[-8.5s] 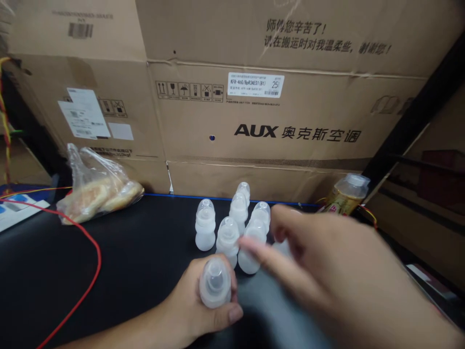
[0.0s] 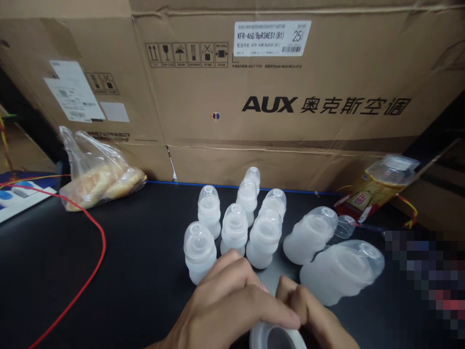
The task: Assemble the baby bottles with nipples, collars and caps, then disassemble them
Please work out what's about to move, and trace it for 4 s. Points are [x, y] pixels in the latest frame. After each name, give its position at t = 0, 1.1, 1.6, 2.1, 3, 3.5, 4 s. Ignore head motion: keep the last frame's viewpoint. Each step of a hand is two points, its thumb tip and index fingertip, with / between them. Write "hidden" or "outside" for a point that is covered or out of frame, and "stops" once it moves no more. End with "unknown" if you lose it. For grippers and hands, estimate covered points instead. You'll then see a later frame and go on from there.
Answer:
frosted baby bottle with open collar: [275, 337] [274, 340] [276, 335] [276, 333] [277, 334] [275, 321] [274, 348]

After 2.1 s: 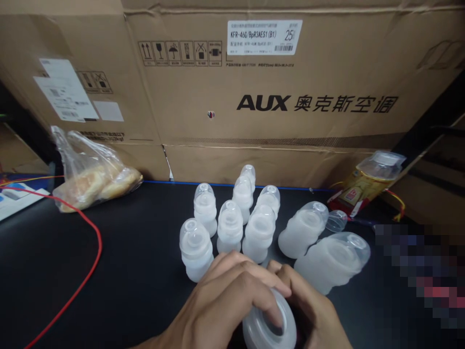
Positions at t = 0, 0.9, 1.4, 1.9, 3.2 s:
frosted baby bottle with open collar: [269, 323] [269, 324] [268, 311] [267, 336] [266, 329]
left hand: [279, 326]/[274, 326] [280, 348]/[271, 336] outside/[286, 316] outside/[302, 300] outside/[277, 317]
right hand: outside/[285, 318] outside/[282, 315] outside/[282, 306] outside/[282, 323] outside/[285, 331]

